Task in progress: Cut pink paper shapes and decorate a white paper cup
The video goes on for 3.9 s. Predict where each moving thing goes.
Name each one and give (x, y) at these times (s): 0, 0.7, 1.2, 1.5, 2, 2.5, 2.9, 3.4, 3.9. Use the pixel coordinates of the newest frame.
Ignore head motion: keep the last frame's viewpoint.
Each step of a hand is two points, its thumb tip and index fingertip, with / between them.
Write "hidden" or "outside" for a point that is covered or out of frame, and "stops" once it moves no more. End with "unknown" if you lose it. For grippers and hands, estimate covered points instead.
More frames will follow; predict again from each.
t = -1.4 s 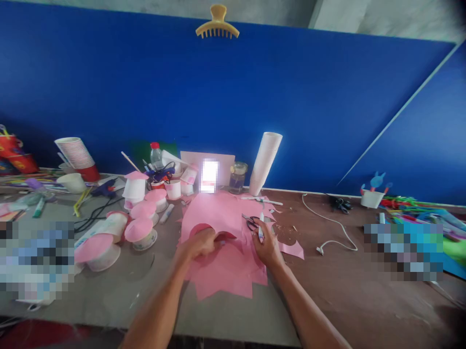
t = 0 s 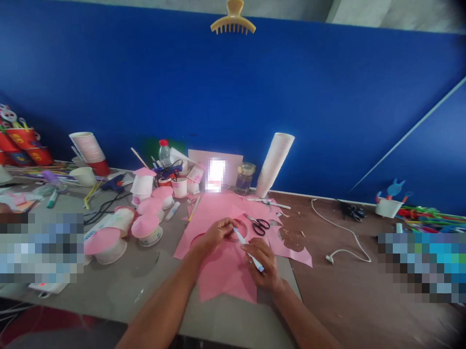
black-handled scissors: (258, 225) (258, 225) (258, 225) (258, 225) (257, 226) (258, 229) (259, 232) stops
white marker pen: (248, 249) (245, 248) (278, 221) (276, 217) (270, 220) stops
pink paper sheet with round cutout: (216, 220) (216, 220) (216, 220) (216, 220) (216, 220) (230, 224) (231, 217) (228, 209) (231, 212)
clear round ring: (238, 229) (238, 229) hidden hidden hidden hidden (248, 238) (241, 237) (241, 237)
left hand: (235, 225)/(236, 228) (236, 227)/(243, 229) (243, 232)/(252, 253) (245, 232)/(247, 245) (247, 233)/(244, 229) (260, 253)/(262, 255) (255, 255)/(261, 247) (236, 223)/(234, 222) (231, 220)/(227, 207)
right hand: (249, 257)/(241, 248) (245, 255)/(237, 249) (268, 234)/(268, 222) (269, 233)/(269, 226) (264, 234)/(258, 224) (264, 238)/(263, 234) (262, 239)/(263, 235) stops

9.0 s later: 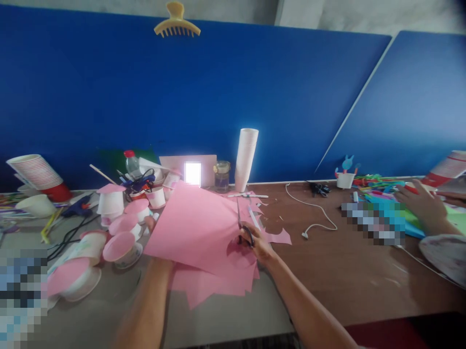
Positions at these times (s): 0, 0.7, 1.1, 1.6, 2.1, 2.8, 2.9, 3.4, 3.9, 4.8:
black-handled scissors: (242, 227) (252, 222) (250, 224) (236, 239) (236, 239) (236, 239) (236, 238) (235, 240) (236, 240) (241, 240)
pink paper sheet with round cutout: hidden (213, 233) (220, 239) (219, 263) (218, 262) (218, 261) (219, 261) (217, 262) (217, 263) (221, 265)
right hand: (240, 230)/(238, 233) (249, 225)/(251, 233) (247, 229)/(249, 233) (235, 247)/(236, 246) (235, 244)/(239, 248) (233, 244)/(243, 248) (233, 244)/(242, 248) (232, 247)/(237, 249) (233, 248)/(233, 247) (242, 249)/(237, 242)

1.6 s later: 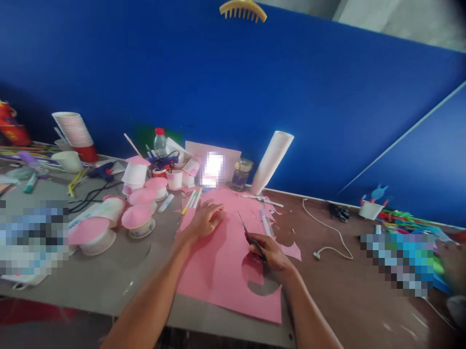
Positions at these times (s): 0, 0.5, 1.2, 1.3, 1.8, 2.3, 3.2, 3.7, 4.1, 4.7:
black-handled scissors: (249, 238) (249, 239) (248, 239) (248, 238) (247, 239) (247, 240) (252, 241) (255, 243) stops
left hand: (222, 215)/(226, 207) (223, 217)/(223, 217) (222, 217)/(222, 218) (222, 217)/(222, 218) (221, 217)/(222, 219) (220, 216)/(217, 223) (224, 219)/(222, 225) (227, 221)/(226, 228) stops
right hand: (248, 246)/(246, 246) (249, 244)/(249, 249) (245, 243)/(252, 250) (244, 243)/(252, 249) (243, 245)/(246, 249) (244, 247)/(242, 246) (252, 250)/(246, 242) (256, 253)/(250, 251) (257, 254)/(252, 253) (259, 257)/(255, 255)

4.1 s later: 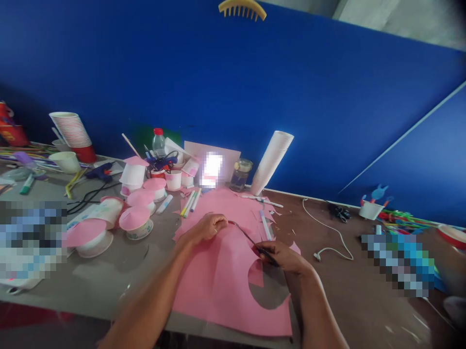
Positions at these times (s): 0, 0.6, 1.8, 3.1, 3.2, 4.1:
black-handled scissors: (256, 245) (257, 246) (266, 227) (294, 222) (292, 225) (274, 231)
pink paper sheet with round cutout: (227, 264) (227, 264) (230, 249) (250, 212) (245, 215) (240, 216)
left hand: (227, 223)/(227, 229) (226, 224)/(227, 229) (217, 209)/(218, 215) (220, 206)/(226, 212) (243, 237)/(255, 249) (244, 223)/(242, 229)
right hand: (257, 256)/(252, 254) (259, 258)/(255, 256) (268, 230)/(255, 226) (287, 221)/(292, 214) (285, 222)/(292, 216) (270, 226)/(277, 223)

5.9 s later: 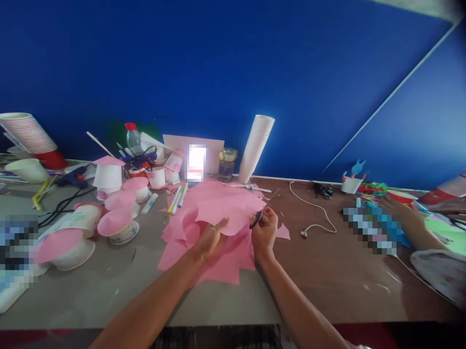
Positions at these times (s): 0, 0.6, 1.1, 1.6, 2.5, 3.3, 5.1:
black-handled scissors: (258, 216) (230, 232) (231, 228) (235, 225) (233, 225) (232, 225) (231, 228)
pink paper sheet with round cutout: (222, 208) (204, 191) (206, 192) (212, 196) hidden (209, 195) hidden
left hand: (230, 217)/(233, 215) (199, 195)/(200, 188) (212, 207)/(214, 203) (217, 208)/(216, 227) unknown
right hand: (251, 214)/(263, 209) (230, 236)/(226, 232) (230, 230)/(224, 227) (235, 226)/(227, 225) (233, 225)/(228, 228) (230, 227)/(227, 228) (227, 230)/(226, 228)

